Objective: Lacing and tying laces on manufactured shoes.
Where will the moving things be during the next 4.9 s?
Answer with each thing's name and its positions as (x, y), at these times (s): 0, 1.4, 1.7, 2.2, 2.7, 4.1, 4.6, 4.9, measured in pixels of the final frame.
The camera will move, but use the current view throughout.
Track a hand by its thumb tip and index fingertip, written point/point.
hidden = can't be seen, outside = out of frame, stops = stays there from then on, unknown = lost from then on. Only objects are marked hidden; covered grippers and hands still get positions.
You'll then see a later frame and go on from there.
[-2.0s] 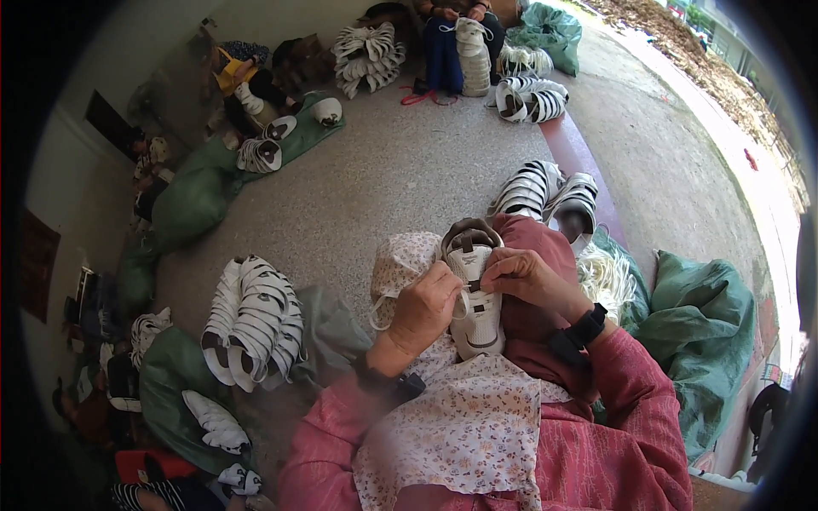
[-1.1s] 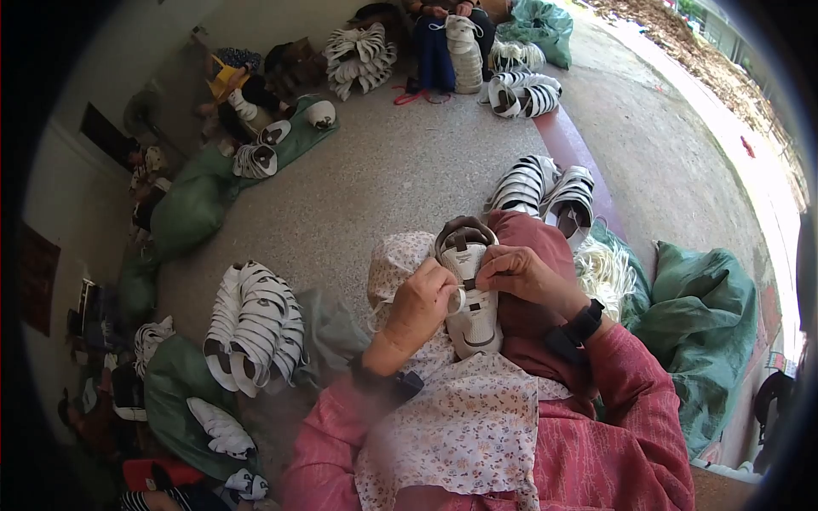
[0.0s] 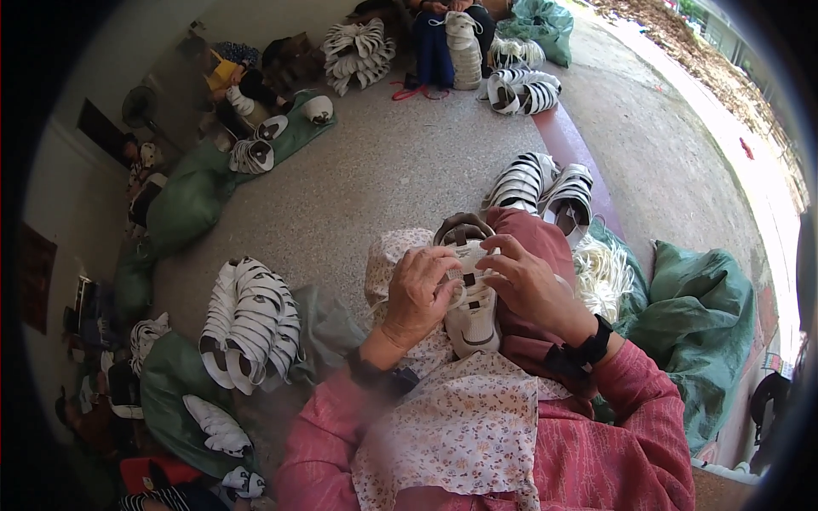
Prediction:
left hand: (453, 281)/(458, 268) (451, 291)/(456, 282) (456, 287)/(458, 280) (367, 259)/(363, 256) (293, 292)/(283, 285) (455, 275)/(451, 277) (288, 285)/(301, 297) (262, 327)/(273, 330)
right hand: (488, 285)/(486, 276) (484, 281)/(485, 277) (483, 279)/(483, 277) (541, 234)/(541, 231) (651, 231)/(649, 235) (484, 277)/(481, 274) (508, 273)/(499, 272) (526, 247)/(518, 258)

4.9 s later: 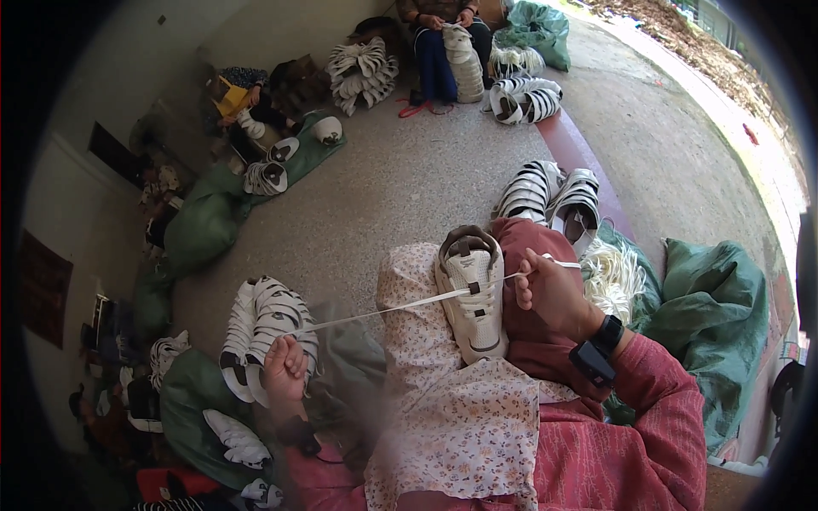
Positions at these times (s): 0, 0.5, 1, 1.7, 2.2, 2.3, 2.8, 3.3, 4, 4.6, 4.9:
left hand: (278, 340)/(290, 343) (291, 339)/(298, 342) (268, 326)/(276, 322) (444, 286)/(439, 287) (444, 295)/(441, 296) (444, 294)/(441, 295) (454, 287)/(449, 267) (449, 306)/(456, 287) (453, 297)/(452, 280) (445, 295)/(442, 284) (461, 306)/(452, 292)
right hand: (529, 254)/(521, 265) (657, 250)/(656, 252) (658, 281)/(654, 275) (511, 283)/(508, 282) (506, 278)/(507, 281) (506, 281)/(508, 283) (507, 274)/(493, 250) (511, 274)/(507, 260) (509, 276)/(506, 267) (460, 289)/(454, 284) (518, 199)/(523, 200)

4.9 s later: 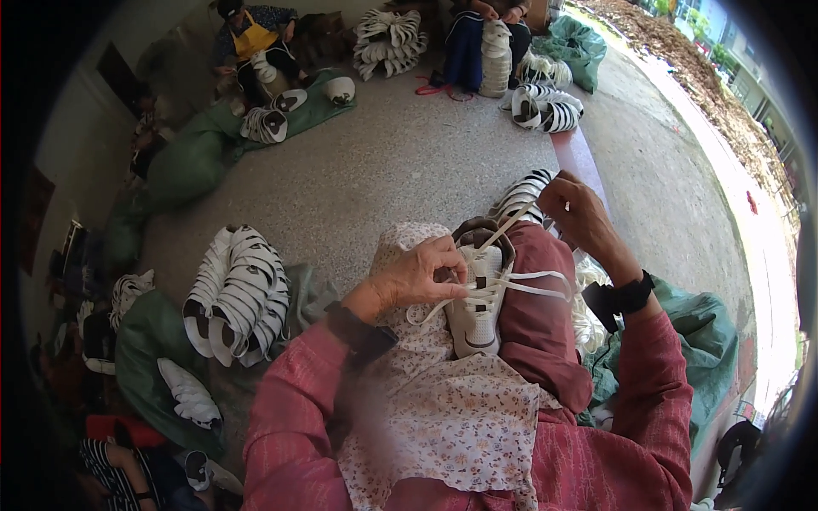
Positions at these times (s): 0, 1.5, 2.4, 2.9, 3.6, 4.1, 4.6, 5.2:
left hand: (464, 297)/(456, 282) (495, 276)/(495, 269) (423, 254)/(425, 243) (495, 275)/(491, 266) (470, 258)/(465, 249) (457, 292)/(452, 282) (475, 268)/(476, 249) (388, 254)/(378, 268)
right hand: (542, 204)/(546, 207) (508, 277)/(508, 265) (516, 288)/(520, 281) (515, 278)/(516, 284) (527, 284)/(513, 286) (577, 246)/(569, 232) (651, 208)/(633, 195) (629, 221)/(618, 213)

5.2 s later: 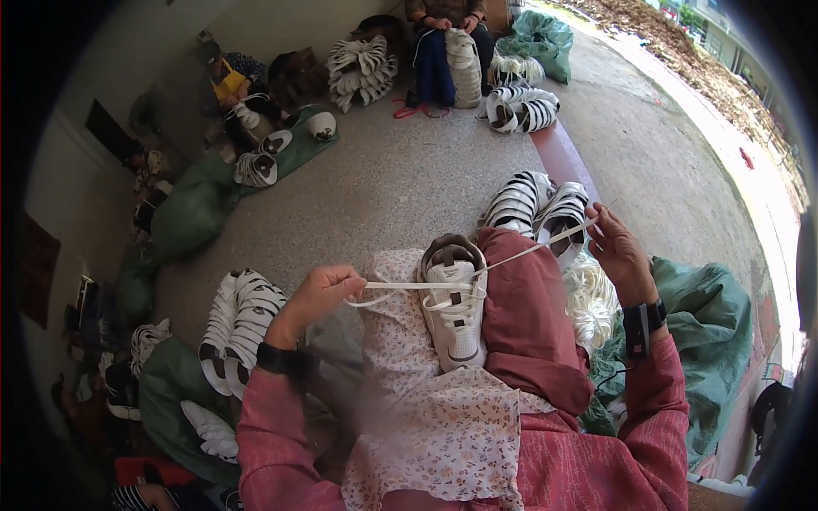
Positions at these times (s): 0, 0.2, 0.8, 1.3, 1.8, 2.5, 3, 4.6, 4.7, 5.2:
white flat shoelace: (459, 287) (457, 288) (457, 288) (456, 289) (453, 290) (470, 296) (471, 297) (438, 289) (437, 292) (432, 296)
left hand: (364, 284)/(358, 298) (324, 300)/(326, 307) (302, 302)/(306, 304) (295, 300)/(301, 302) (262, 283)/(271, 282) (471, 268)/(472, 261) (472, 278)/(473, 272) (290, 250)/(301, 240) (287, 255)/(301, 245) (359, 269)/(367, 269)
right hand: (605, 209)/(593, 203) (599, 214)/(588, 210) (598, 215)/(587, 209) (597, 215)/(587, 211) (507, 267)/(512, 283) (488, 284)/(487, 292) (488, 278)/(489, 293) (482, 282)/(491, 277) (483, 273)/(493, 279) (445, 277)/(433, 267)

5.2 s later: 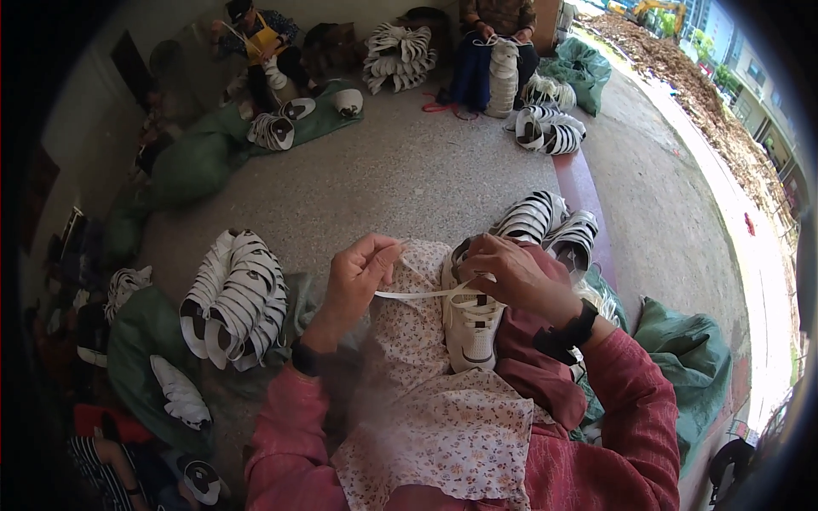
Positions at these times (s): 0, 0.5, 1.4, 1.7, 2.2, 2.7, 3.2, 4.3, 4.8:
white flat shoelace: (460, 293) (472, 293) (472, 301) (468, 301) (473, 293) (481, 283) (481, 283) (480, 288) (477, 292)
left hand: (394, 251)/(400, 253) (428, 280)/(427, 282) (449, 285)/(446, 287) (443, 287)/(438, 287) (442, 305)/(434, 295) (462, 270)/(459, 268) (459, 299)/(458, 287) (459, 296)/(455, 294) (445, 305)/(437, 299)
right hand: (473, 277)/(464, 265) (534, 227)/(533, 215) (464, 283)/(461, 278) (462, 280)/(459, 277) (492, 263)/(492, 262) (560, 258)/(558, 256) (570, 246)/(572, 243) (506, 291)/(504, 285) (505, 307)/(502, 299)

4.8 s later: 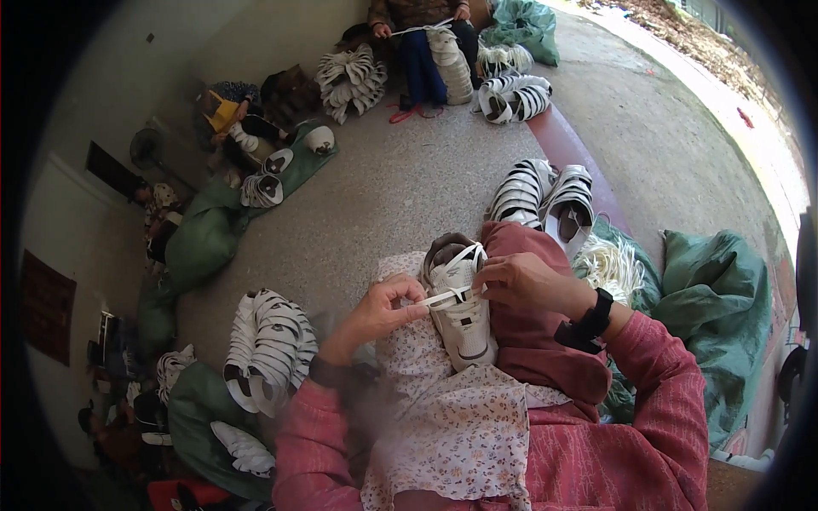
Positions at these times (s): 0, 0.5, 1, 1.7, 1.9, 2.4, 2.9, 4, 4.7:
left hand: (427, 313)/(419, 308) (426, 278)/(423, 276) (427, 280)/(430, 280) (444, 268)/(442, 279) (449, 268)/(443, 279) (436, 293)/(439, 297) (447, 267)/(439, 283) (443, 318)/(435, 308) (429, 320)/(433, 307)
right hand: (489, 296)/(485, 290) (484, 288)/(479, 280) (482, 296)/(482, 287) (494, 302)/(498, 291) (496, 306)/(499, 288) (494, 298)/(495, 293) (491, 296)/(493, 287) (502, 292)/(501, 288) (485, 315)/(498, 304)

